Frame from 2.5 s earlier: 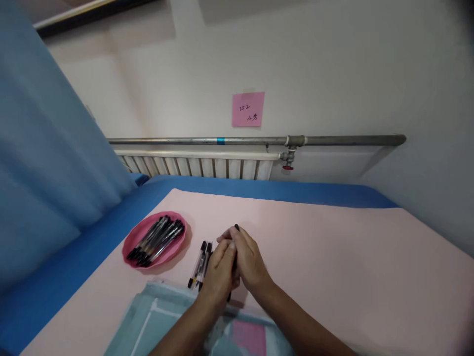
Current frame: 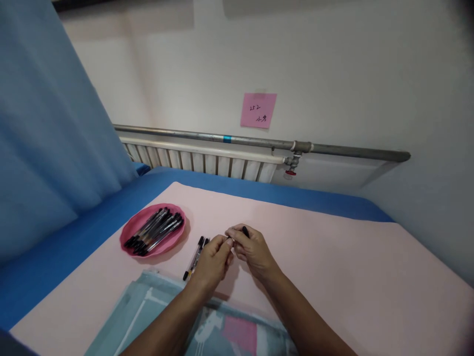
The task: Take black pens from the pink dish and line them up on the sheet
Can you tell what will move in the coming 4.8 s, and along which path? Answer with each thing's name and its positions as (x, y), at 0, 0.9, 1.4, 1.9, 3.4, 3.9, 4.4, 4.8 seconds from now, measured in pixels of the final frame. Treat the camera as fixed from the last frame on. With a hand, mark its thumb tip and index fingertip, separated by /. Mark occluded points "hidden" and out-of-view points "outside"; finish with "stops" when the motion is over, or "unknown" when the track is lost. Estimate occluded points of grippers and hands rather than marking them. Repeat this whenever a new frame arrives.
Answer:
black pen with clear barrel: (225, 241) (227, 242) (223, 263) (222, 261) (220, 244) (216, 259) (210, 264) (210, 264)
thin black ink refill: hidden hidden hidden hidden (266, 218) (239, 245) (228, 261) (223, 265)
black pen cap: (245, 231) (247, 231) (251, 228) (249, 229) (302, 218) (260, 226) (245, 235) (241, 239)
left hand: (233, 237)/(230, 251) (233, 238)/(233, 247) (231, 236)/(234, 247) (231, 236)/(234, 246) (230, 241)/(229, 246) (227, 238)/(225, 244) (221, 244)/(218, 242) (208, 237)/(207, 236)
right hand: (229, 230)/(232, 234) (229, 230)/(233, 233) (234, 229)/(229, 231) (233, 228)/(230, 231) (281, 209)/(283, 213) (247, 227)/(249, 229) (234, 238)/(233, 239) (230, 242)/(232, 244)

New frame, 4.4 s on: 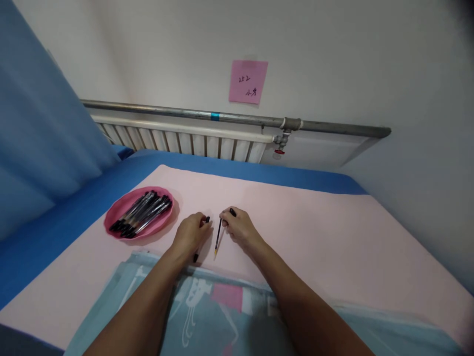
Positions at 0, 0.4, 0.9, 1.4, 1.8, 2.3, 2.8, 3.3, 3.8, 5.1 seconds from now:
black pen with clear barrel: hidden hidden hidden hidden hidden hidden hidden hidden (163, 194) (227, 220)
thin black ink refill: (218, 236) (212, 241) (206, 241) (204, 244) (201, 242) (201, 242) (201, 242) (201, 242) (201, 242) hidden
black pen cap: (233, 212) (229, 215) (222, 222) (212, 235) (210, 229) (206, 234) (206, 233) (206, 232) (206, 232) hidden
black pen cap: hidden hidden hidden hidden hidden hidden hidden hidden (167, 183) (235, 203)
left hand: (210, 221)/(208, 220) (197, 216)/(196, 215) (200, 222)/(200, 220) (203, 225)/(203, 227) (202, 224)/(202, 227) (197, 220)/(197, 222) (194, 216)/(194, 219) (154, 207)/(153, 204) (167, 196)/(169, 196) unknown
right hand: (222, 215)/(222, 216) (219, 219)/(221, 221) (214, 227)/(213, 228) (208, 241)/(208, 244) (213, 231)/(211, 226) (212, 237)/(208, 234) (214, 236)/(207, 233) (216, 229)/(210, 230) (215, 218)/(212, 220) (234, 198)/(230, 206)

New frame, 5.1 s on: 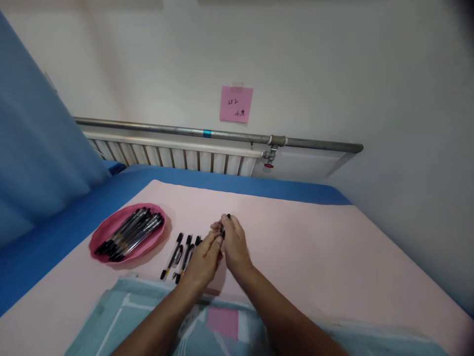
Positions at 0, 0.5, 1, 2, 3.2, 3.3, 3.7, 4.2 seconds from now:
black pen with clear barrel: (220, 237) (208, 236) (209, 235) (209, 236) (210, 235) (210, 235) (211, 237) (213, 249)
thin black ink refill: hidden hidden hidden hidden hidden hidden (218, 225) (243, 216)
right hand: (226, 214)/(222, 223) (214, 222)/(218, 226) (214, 221)/(215, 223) (213, 219)/(215, 222) (214, 220)/(215, 222) (215, 219)/(218, 222) (224, 216)/(225, 218) (255, 201)/(258, 205)

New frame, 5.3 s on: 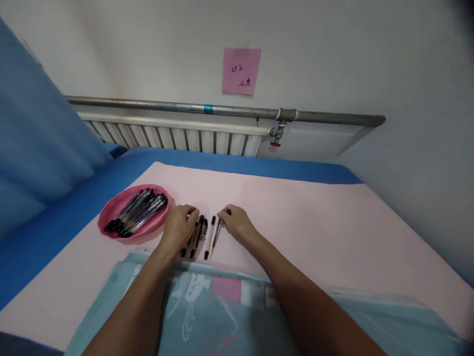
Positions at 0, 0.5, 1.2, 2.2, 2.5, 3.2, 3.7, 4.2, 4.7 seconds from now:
black pen cap: (228, 211) (224, 214) (218, 222) (214, 230) (216, 239) (213, 230) stops
left hand: (197, 209)/(198, 212) (197, 210)/(198, 212) (196, 211)/(198, 214) (195, 212)/(197, 215) (197, 213)/(198, 217) (198, 215)/(199, 220) (197, 214)/(198, 218) (150, 208)/(151, 205) (152, 200)/(153, 199)
right hand: (220, 214)/(220, 218) (216, 216)/(217, 221) (209, 227)/(213, 230) (218, 231)/(217, 231) (222, 239)/(219, 236) (214, 234)/(214, 230) (214, 233)/(213, 232) (218, 231)/(216, 230) (217, 225)/(217, 226)

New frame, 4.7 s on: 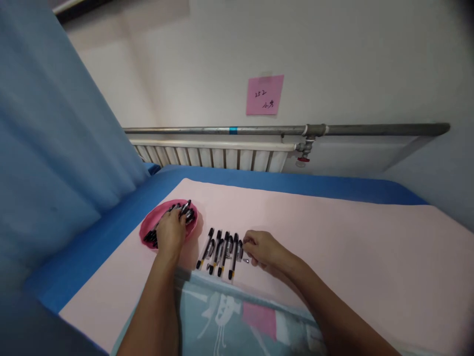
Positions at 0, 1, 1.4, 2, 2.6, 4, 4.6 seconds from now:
black pen with clear barrel: (183, 212) (250, 234) (251, 234) (245, 233) (247, 234) (240, 251) (240, 251)
black pen cap: (187, 205) (257, 218) (258, 218) (279, 206) (266, 218) stops
left hand: (185, 216)/(185, 215) (257, 232)/(258, 239) (257, 231)/(260, 237) (250, 231)/(253, 234) (251, 230)/(253, 236) (247, 228)/(250, 233) (247, 228)/(249, 235)
right hand: (246, 246)/(245, 247) (255, 218)/(251, 228) (256, 218)/(253, 227) (272, 206)/(273, 207) (250, 216)/(256, 222) (248, 217)/(248, 220) (247, 218)/(251, 222)

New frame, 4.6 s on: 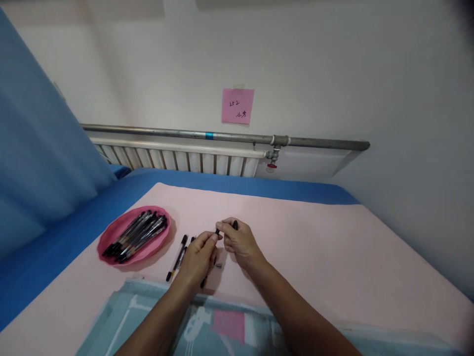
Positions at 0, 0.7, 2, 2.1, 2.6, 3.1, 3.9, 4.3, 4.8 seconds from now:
black pen with clear barrel: (210, 257) (210, 257) (205, 252) (206, 254) (208, 255) (209, 256) (209, 258) (220, 266) (221, 270)
thin black ink refill: hidden hidden (233, 242) (232, 243) (227, 243) (225, 246) (223, 248) (230, 247) (226, 266)
black pen cap: (235, 224) (236, 225) (251, 219) (250, 219) (247, 221) (244, 224) (243, 225) (246, 223) (233, 232)
left hand: (218, 233)/(221, 239) (218, 233)/(220, 241) (214, 234)/(215, 238) (215, 235)/(216, 240) (218, 237)/(218, 241) (219, 238)/(218, 243) (219, 241)/(217, 249) (225, 247)/(224, 254) (216, 249)/(216, 248)
right hand: (218, 222)/(223, 226) (218, 222)/(223, 226) (237, 220)/(240, 219) (237, 221)/(240, 220) (234, 222)/(236, 220) (231, 224)/(233, 223) (230, 226)/(233, 226) (233, 226)/(236, 225) (227, 239)/(228, 238)

